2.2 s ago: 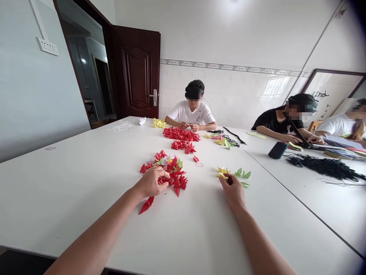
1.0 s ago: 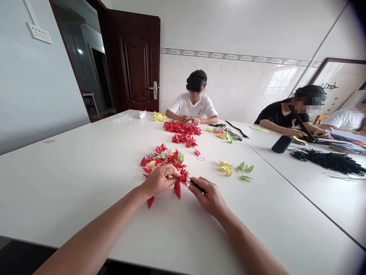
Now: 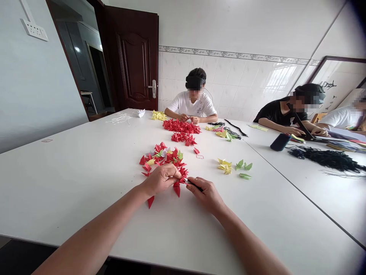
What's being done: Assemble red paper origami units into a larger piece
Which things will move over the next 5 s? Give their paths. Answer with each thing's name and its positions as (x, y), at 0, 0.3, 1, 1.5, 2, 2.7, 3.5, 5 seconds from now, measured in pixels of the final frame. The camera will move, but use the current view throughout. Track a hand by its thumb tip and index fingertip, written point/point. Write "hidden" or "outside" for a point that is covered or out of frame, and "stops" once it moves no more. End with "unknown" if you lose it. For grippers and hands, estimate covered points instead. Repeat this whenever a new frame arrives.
black thread snips: (194, 184) (194, 184) (194, 184) (194, 185) (194, 185) (203, 175) (208, 156) (195, 178)
red paper crane: (183, 176) (183, 176) (183, 176) (183, 177) (184, 178) (193, 174) (199, 156) (199, 156)
red paper crane: (177, 189) (177, 189) (177, 189) (177, 189) (177, 189) (177, 189) (177, 189) (180, 177)
left hand: (176, 178)/(181, 182) (176, 178)/(180, 183) (177, 179)/(181, 183) (178, 179)/(182, 183) (177, 179)/(182, 181) (176, 172)/(180, 172) (177, 181)/(179, 183) (175, 176)/(178, 177)
right hand: (188, 184)/(185, 187) (188, 184)/(183, 184) (188, 184)/(183, 182) (188, 185)/(184, 182) (189, 184)/(184, 183) (195, 174)/(195, 182) (203, 155)/(202, 159) (192, 177)/(191, 185)

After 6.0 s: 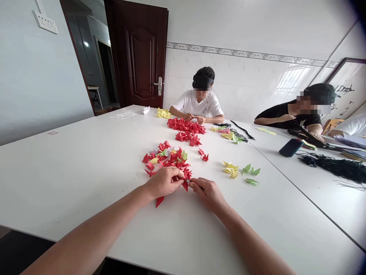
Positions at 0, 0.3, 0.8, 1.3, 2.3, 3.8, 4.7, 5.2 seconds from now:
black thread snips: (193, 183) (193, 183) (199, 182) (212, 171) (194, 185) (190, 180) stops
red paper crane: (185, 183) (185, 182) (186, 181) (202, 171) (200, 162) stops
left hand: (182, 181)/(184, 181) (182, 180)/(184, 181) (183, 181)/(185, 183) (175, 167)/(177, 169) (183, 179)/(183, 170) (180, 177)/(184, 174) stops
right hand: (191, 183)/(187, 186) (190, 182)/(187, 187) (192, 182)/(190, 180) (205, 168)/(203, 172) (188, 181)/(182, 179) (187, 179)/(184, 181) stops

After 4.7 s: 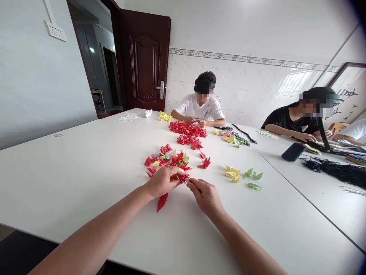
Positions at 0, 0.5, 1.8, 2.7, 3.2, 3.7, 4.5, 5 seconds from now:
black thread snips: (192, 184) (191, 185) (212, 172) (198, 182) (193, 185) stops
red paper crane: (183, 178) (183, 178) (203, 171) stops
left hand: (182, 181)/(187, 177) (181, 181)/(186, 177) (173, 176)/(180, 176) (182, 175)/(185, 176) stops
right hand: (190, 183)/(186, 187) (190, 183)/(186, 187) (206, 169)/(204, 170) (193, 180)/(189, 177) (188, 184)/(184, 181) (187, 184)/(184, 182) (187, 184)/(184, 183) (190, 183)/(185, 182)

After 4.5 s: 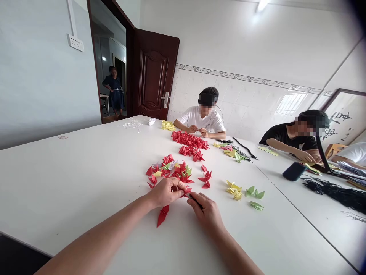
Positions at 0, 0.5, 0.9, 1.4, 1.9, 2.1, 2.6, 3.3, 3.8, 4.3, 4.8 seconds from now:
black thread snips: (194, 200) (197, 199) (200, 200) (210, 194) (217, 190) (217, 192) (200, 198) (195, 201) (195, 197) (194, 200) (197, 200)
red paper crane: (186, 192) (187, 190) (189, 192) (200, 188) (205, 185) stops
green paper crane: hidden hidden hidden hidden (159, 194) (161, 190) (181, 185) (185, 190) (187, 190) (186, 191) (184, 186)
left hand: (184, 192)/(188, 193) (184, 190)/(186, 191) (187, 193)/(189, 194) (179, 183)/(182, 182) (156, 196)/(161, 196) (161, 195)/(165, 197) (181, 186)/(183, 184) (184, 192)/(186, 191) (183, 193)/(186, 191) (184, 195)/(186, 192) (185, 191)/(185, 184)
right hand: (190, 199)/(187, 197) (193, 197)/(188, 196) (191, 198)/(192, 197) (204, 191)/(203, 191) (210, 187)/(210, 189) (210, 187)/(210, 190) (195, 197)/(192, 189) (190, 199)/(185, 194) (191, 194)/(186, 202) (188, 199)/(188, 207) (191, 198)/(189, 202)

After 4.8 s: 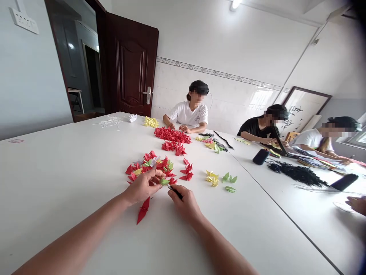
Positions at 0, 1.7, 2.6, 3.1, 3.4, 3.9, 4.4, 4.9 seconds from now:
black thread snips: (177, 192) (229, 177) (181, 190) (178, 188) (178, 189) (178, 188) (183, 190) (193, 184)
green paper crane: (165, 181) hidden (228, 185) stops
red paper crane: hidden hidden (171, 180) (171, 182) (171, 182) (171, 182) (171, 181) (184, 178)
right hand: (171, 191)/(169, 195) (224, 174)/(224, 173) (177, 189)/(172, 185) (177, 189)/(173, 185) (177, 189)/(172, 186) (176, 189)/(171, 187) (175, 190)/(174, 182) (186, 181)/(186, 182)

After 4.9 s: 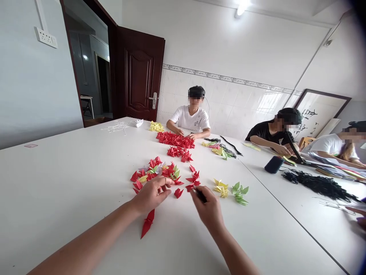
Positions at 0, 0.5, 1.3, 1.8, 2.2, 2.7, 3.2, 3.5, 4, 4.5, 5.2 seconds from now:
black thread snips: (200, 195) (206, 190) (194, 203) (190, 202) (188, 203) (187, 200) (193, 202) (186, 210) (210, 187) (210, 189) (198, 197)
red paper crane: (178, 192) (178, 196) (180, 195) (180, 193) (179, 194) (178, 195) (177, 195) (177, 201) (197, 192) (197, 192) hidden
left hand: (172, 192)/(175, 187) (174, 196)/(180, 193) (175, 199)/(180, 201) (174, 197)/(176, 200) (174, 198)/(177, 200) (174, 199)/(177, 201) (173, 199)/(175, 201) (174, 204)/(177, 206) (157, 181)/(163, 180) (162, 185)/(166, 189) (161, 183)/(167, 186)
right hand: (193, 192)/(192, 192) (200, 185)/(199, 184) (186, 202)/(184, 200) (183, 200)/(182, 205) (183, 200)/(184, 208) (184, 200)/(184, 208) (183, 201)/(184, 201) (179, 208)/(179, 209) (203, 184)/(205, 192) (203, 186)/(203, 190) (190, 195)/(190, 197)

